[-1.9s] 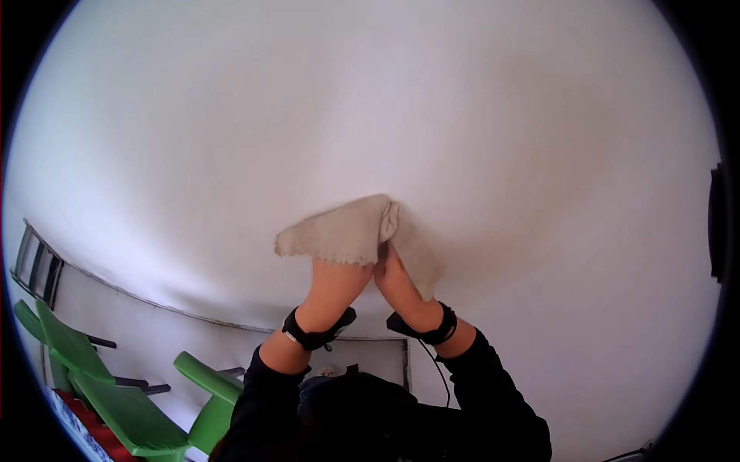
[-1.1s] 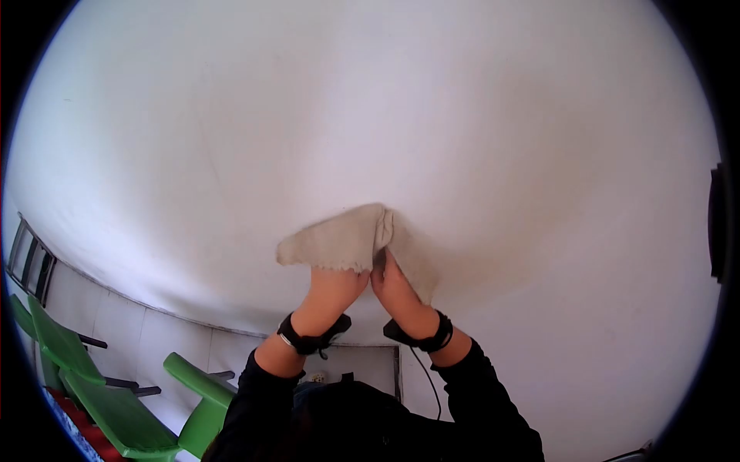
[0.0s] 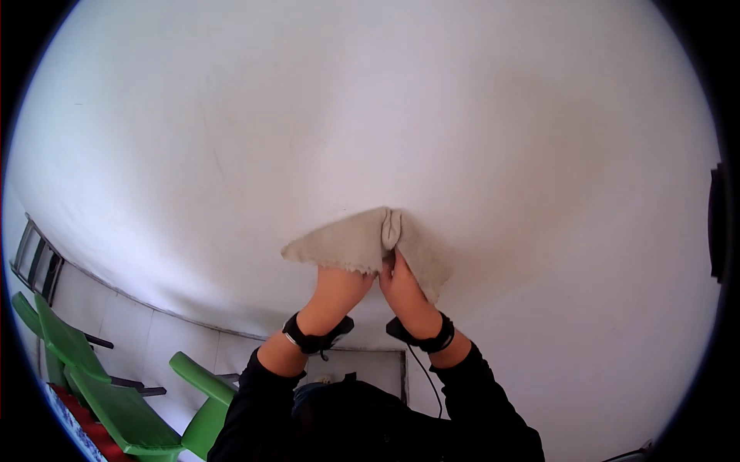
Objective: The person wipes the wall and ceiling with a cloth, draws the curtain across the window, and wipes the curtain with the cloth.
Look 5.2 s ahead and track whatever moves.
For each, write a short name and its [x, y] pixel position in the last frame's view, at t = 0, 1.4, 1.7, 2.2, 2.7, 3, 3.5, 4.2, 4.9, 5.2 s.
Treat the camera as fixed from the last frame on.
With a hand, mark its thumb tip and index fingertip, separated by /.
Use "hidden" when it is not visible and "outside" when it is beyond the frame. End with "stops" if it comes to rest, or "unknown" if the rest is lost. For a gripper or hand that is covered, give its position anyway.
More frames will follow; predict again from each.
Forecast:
beige cloth: [375, 239] [411, 227] [387, 256] [369, 238] [371, 205] [397, 117] [402, 90] [245, 56] [264, 74] [268, 135]
left hand: [374, 253]/[375, 228] [385, 247]/[386, 226] [371, 263]/[377, 248] [372, 262]/[375, 245] [370, 224]/[369, 189] [378, 146]/[383, 95] [431, 156]/[423, 128] [240, 92]/[226, 41] [269, 110]/[250, 63] [262, 159]/[269, 138]
right hand: [387, 253]/[388, 233] [410, 249]/[423, 227] [394, 286]/[402, 264] [382, 276]/[399, 251] [391, 226]/[408, 201] [412, 166]/[423, 115] [418, 152]/[446, 118] [274, 128]/[265, 80] [287, 114]/[285, 74] [283, 159]/[296, 134]

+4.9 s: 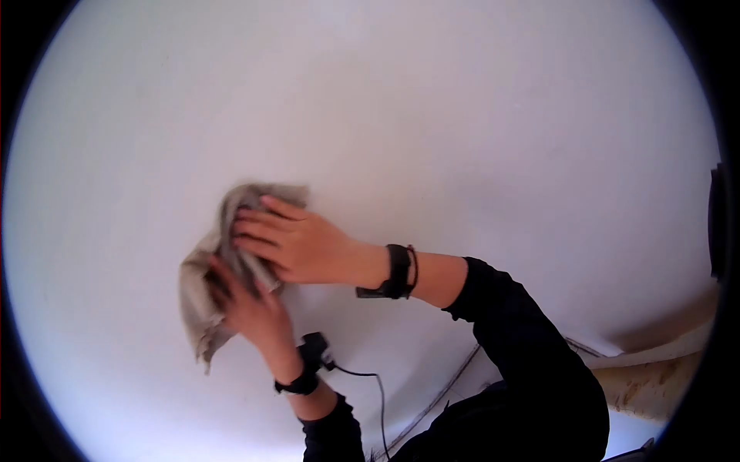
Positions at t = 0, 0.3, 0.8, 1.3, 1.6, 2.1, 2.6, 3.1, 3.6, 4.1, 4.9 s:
beige cloth: [229, 254] [273, 279] [236, 338] [275, 351] [249, 351] [257, 356] [266, 364] [269, 365] [260, 365] [276, 359] [279, 357]
left hand: [258, 272]/[212, 256] [287, 298]/[276, 281] [249, 364]/[236, 350] [273, 371]/[264, 361] [254, 361]/[244, 351] [259, 367]/[244, 359] [251, 373]/[246, 372] [251, 374]/[257, 372] [237, 375]/[243, 374] [255, 372]/[261, 374] [255, 367]/[262, 369]
right hand: [271, 262]/[241, 242] [300, 283]/[289, 259] [229, 353]/[223, 328] [295, 357]/[287, 349] [268, 339]/[262, 332] [274, 344]/[273, 350] [272, 351]/[272, 348] [276, 349]/[272, 347] [275, 350]/[275, 351] [294, 335]/[293, 332] [301, 337]/[298, 333]

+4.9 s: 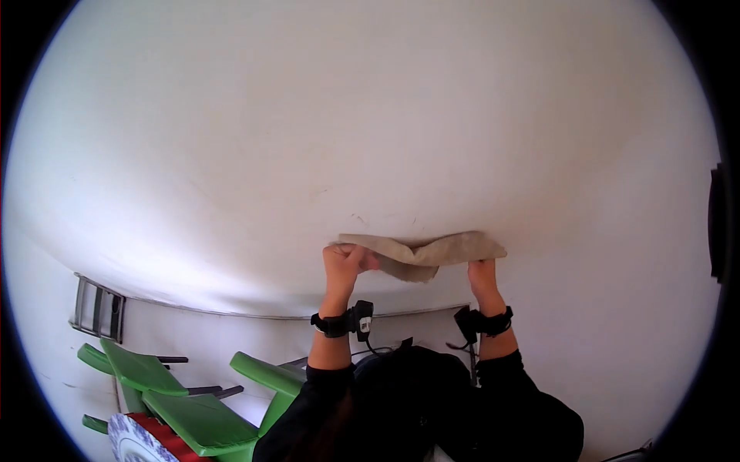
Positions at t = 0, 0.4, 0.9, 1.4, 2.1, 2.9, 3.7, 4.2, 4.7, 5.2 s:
beige cloth: [415, 254] [397, 258] [394, 261] [406, 239] [420, 238] [418, 247] [420, 244] [413, 245] stops
left hand: [361, 244]/[372, 255] [351, 243]/[363, 254] [362, 241]/[369, 248] [382, 254]/[362, 223] [386, 261]/[368, 230] [397, 265]/[374, 234] [399, 265]/[385, 237] [394, 264]/[373, 236] stops
right hand: [468, 246]/[465, 236] [433, 253]/[437, 238] [413, 266]/[406, 258] [435, 245]/[433, 234] [431, 244]/[443, 232] [419, 260]/[432, 240] [419, 259]/[434, 234] [413, 263]/[432, 237] [417, 256]/[440, 231] [418, 254]/[443, 228]

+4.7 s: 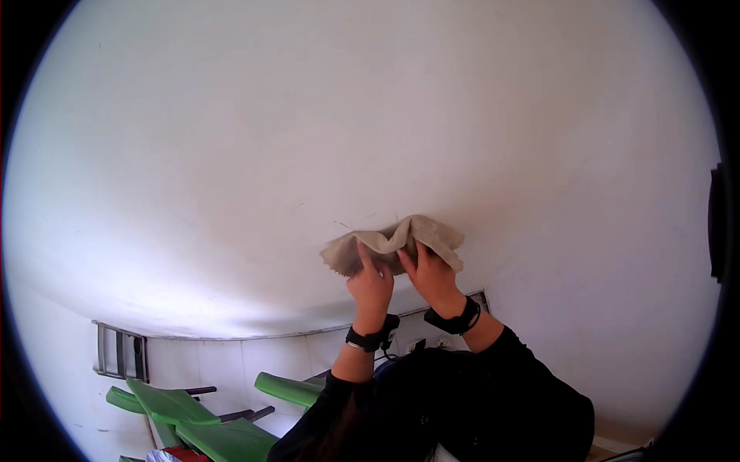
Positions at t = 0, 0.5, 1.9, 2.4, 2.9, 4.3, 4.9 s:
beige cloth: [393, 243] [395, 241] [397, 247] [391, 249] [367, 244] [378, 254] [357, 264]
left hand: [379, 262]/[355, 239] [377, 264]/[354, 243] [377, 271]/[357, 251] [381, 276]/[358, 252] [346, 266]/[309, 235] [317, 256]/[341, 248] [313, 277]/[318, 267]
right hand: [400, 253]/[416, 227] [399, 251]/[418, 224] [394, 263]/[412, 233] [397, 263]/[414, 235] [388, 252]/[412, 221] [426, 225]/[408, 225] [412, 265]/[403, 264]

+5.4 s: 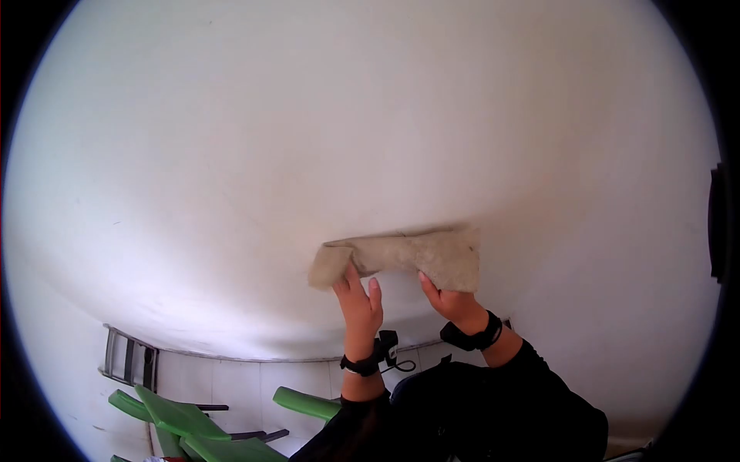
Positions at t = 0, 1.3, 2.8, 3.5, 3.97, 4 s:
beige cloth: [400, 254] [380, 250] [386, 254] [382, 251] stops
left hand: [370, 278]/[347, 258] [368, 268]/[339, 254] [367, 278]/[342, 255] [361, 272]/[332, 250] stops
right hand: [423, 275]/[424, 259] [404, 269]/[398, 252] [418, 279]/[416, 262] [410, 276]/[410, 259] stops

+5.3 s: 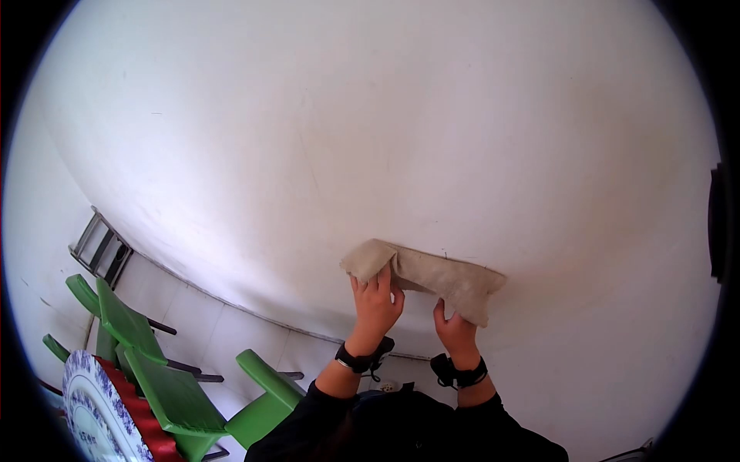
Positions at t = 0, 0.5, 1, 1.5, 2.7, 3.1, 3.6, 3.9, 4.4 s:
beige cloth: [424, 273] [408, 270] [403, 268] [387, 268] [395, 288] [396, 285] [393, 287] [401, 286] [409, 293]
left hand: [392, 286]/[384, 256] [375, 284]/[358, 253] unknown
right hand: [440, 303]/[449, 287] [425, 302]/[426, 290] [420, 296]/[420, 282] [408, 298]/[406, 286] [412, 311]/[411, 298] [413, 310]/[412, 299] [409, 312]/[409, 297] [419, 311]/[418, 299] [432, 323]/[432, 311]

